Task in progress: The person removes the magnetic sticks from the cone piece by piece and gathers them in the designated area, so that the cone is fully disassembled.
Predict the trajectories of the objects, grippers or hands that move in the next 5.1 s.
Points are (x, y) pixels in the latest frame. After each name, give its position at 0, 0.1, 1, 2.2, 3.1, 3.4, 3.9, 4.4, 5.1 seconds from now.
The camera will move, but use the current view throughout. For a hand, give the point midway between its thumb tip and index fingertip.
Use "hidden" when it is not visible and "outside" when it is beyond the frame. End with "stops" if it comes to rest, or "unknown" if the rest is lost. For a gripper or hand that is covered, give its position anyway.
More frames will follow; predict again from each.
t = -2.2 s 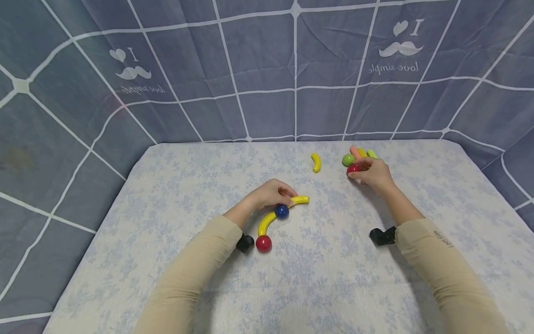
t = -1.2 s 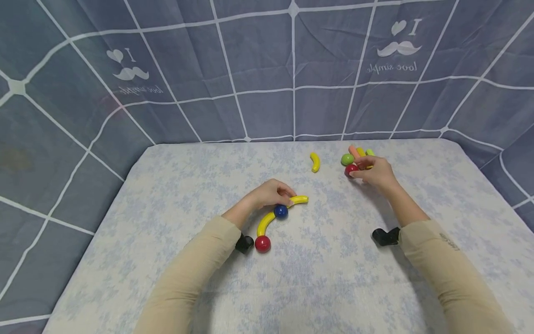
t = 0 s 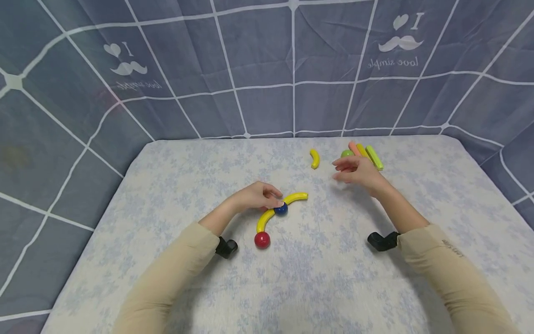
curved yellow magnetic stick: (295, 197) (295, 197) (294, 195) (307, 208) (320, 180) (324, 173) (323, 167) stops
right hand: (332, 171) (324, 175) (286, 198) (297, 208) (315, 176) (321, 169) (321, 165) stops

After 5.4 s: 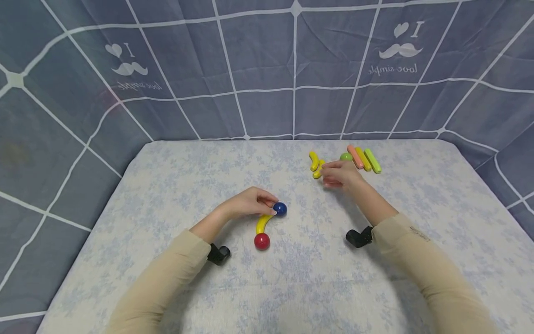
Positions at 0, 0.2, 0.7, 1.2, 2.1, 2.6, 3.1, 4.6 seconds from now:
blue magnetic ball: (280, 210) (280, 210) (280, 210) (279, 210) (277, 208) (277, 208) (278, 208) (341, 189)
left hand: (274, 208) (268, 209) (265, 215) stops
right hand: (319, 170) (310, 177) (285, 200) (275, 210) (271, 209) (271, 209) (273, 209) (337, 186)

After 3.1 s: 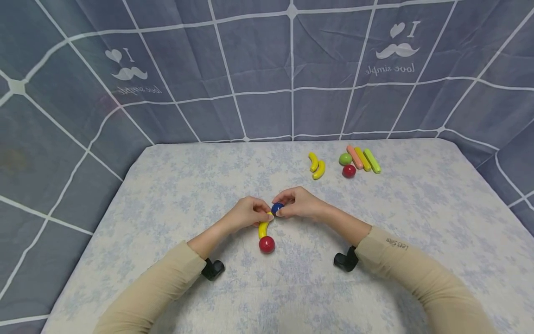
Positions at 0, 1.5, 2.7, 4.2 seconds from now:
blue magnetic ball: (278, 210) (341, 190) (356, 183) (355, 182)
right hand: (273, 210) (337, 187) (352, 180) (357, 169)

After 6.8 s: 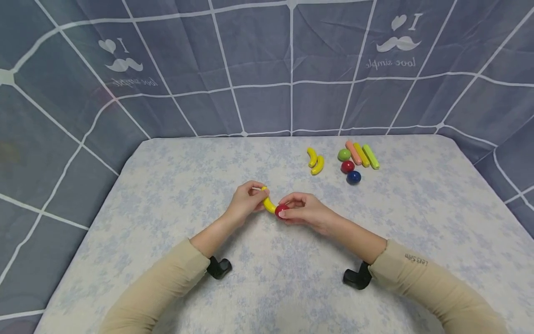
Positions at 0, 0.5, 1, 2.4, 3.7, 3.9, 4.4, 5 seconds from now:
curved yellow magnetic stick: (267, 201) (269, 197) (269, 193) (270, 188) (280, 191) (280, 190) (261, 180) (254, 180)
red magnetic ball: (282, 212) (284, 207) (286, 201) (288, 197) (296, 205) (297, 204) (303, 207) (331, 198)
left hand: (266, 191) (267, 187) (265, 184) (266, 178) (278, 181) (278, 181) (258, 172) (250, 172)
right hand: (277, 209) (281, 202) (285, 197) (285, 193) (292, 201) (293, 201) (298, 202) (327, 194)

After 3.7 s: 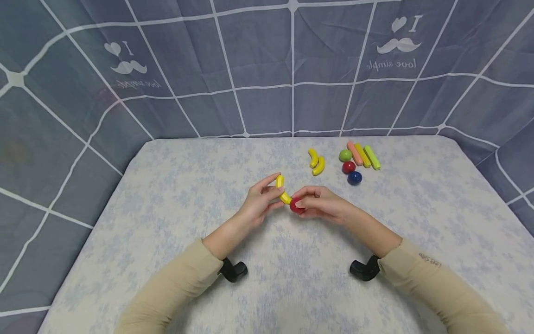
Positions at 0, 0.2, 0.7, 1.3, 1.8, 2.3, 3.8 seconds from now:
curved yellow magnetic stick: (281, 191) (281, 190) (262, 180) (255, 181) (270, 180) (283, 175) (304, 170)
red magnetic ball: (297, 205) (298, 204) (304, 207) (332, 198) (355, 194) (365, 192) (362, 191)
left hand: (279, 181) (279, 181) (260, 173) (252, 172) (267, 171) (281, 166) (302, 163)
right hand: (292, 201) (293, 201) (299, 202) (327, 194) (350, 191) (359, 188) (358, 187)

